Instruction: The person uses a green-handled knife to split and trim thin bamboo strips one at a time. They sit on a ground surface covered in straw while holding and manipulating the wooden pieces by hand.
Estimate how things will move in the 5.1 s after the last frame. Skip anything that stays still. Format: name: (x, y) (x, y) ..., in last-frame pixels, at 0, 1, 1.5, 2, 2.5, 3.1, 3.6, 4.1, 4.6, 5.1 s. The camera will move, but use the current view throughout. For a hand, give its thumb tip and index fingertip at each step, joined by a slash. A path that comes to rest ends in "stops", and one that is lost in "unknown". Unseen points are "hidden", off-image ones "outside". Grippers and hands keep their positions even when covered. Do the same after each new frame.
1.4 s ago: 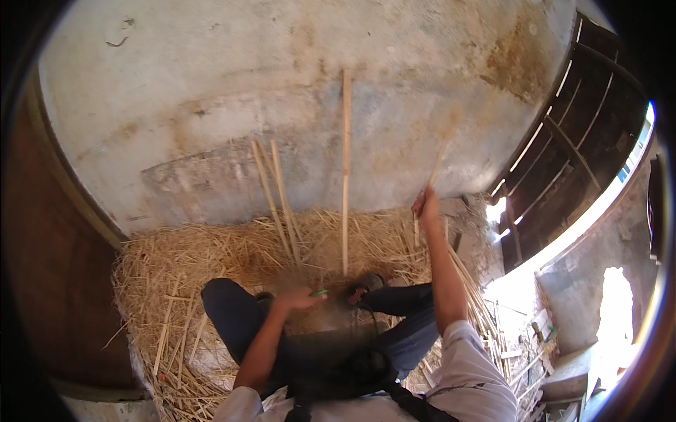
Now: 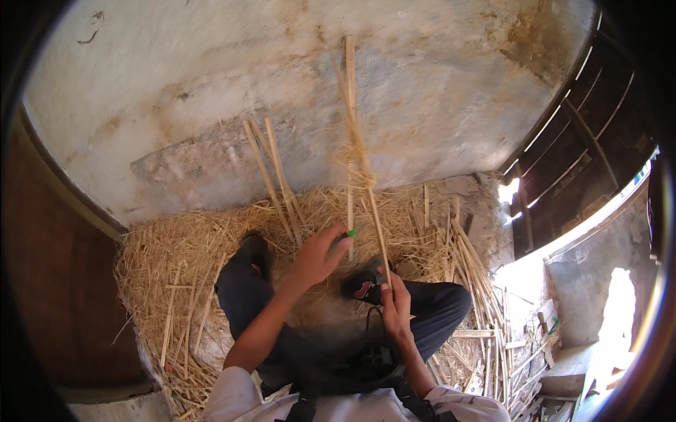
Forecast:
green-handled knife: (349, 234) (336, 239) (326, 231) (331, 240) (335, 242) (308, 220) (309, 221) (344, 247) (349, 247) (337, 247)
thin bamboo strip with a tuft of shavings: (367, 177) (333, 207) (329, 206) (328, 205) (329, 210) (317, 212) (317, 214) (345, 205) (446, 180) (444, 190)
left hand: (349, 239)/(345, 234) (335, 243)/(331, 238) (328, 236)/(321, 231) (333, 245)/(331, 238) (335, 244)/(334, 237) (316, 227)/(312, 225) (315, 227)/(313, 225) (347, 254)/(346, 242) (350, 254)/(348, 246) (340, 255)/(330, 246)
right hand: (385, 285)/(381, 270) (366, 291)/(366, 268) (372, 293)/(364, 274) (373, 296)/(363, 278) (366, 299)/(368, 273) (372, 300)/(371, 275) (371, 304)/(369, 279) (384, 302)/(389, 281) (454, 297)/(464, 277) (439, 277)/(448, 265)

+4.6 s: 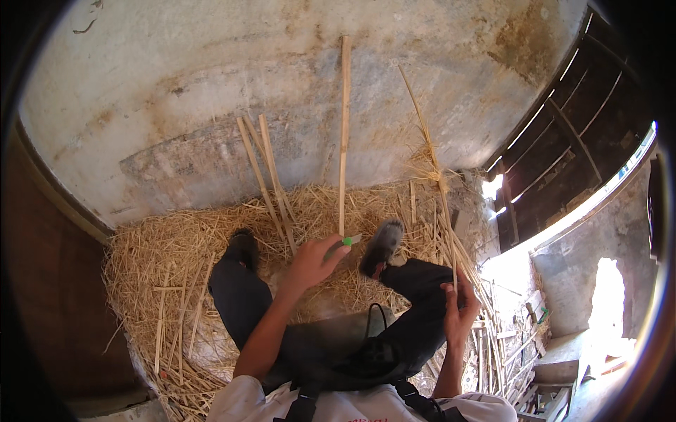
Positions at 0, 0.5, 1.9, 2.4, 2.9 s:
green-handled knife: (345, 242) (333, 242) (190, 259) (211, 248) (225, 237)
left hand: (347, 249)/(345, 240) (337, 250)/(326, 242) (204, 257)/(191, 274) (223, 253)/(208, 265) (222, 242)/(214, 249)
right hand: (450, 286)/(457, 267) (432, 269)/(440, 257) (423, 266)/(430, 260) (419, 264)/(426, 255) (417, 267)/(424, 258)

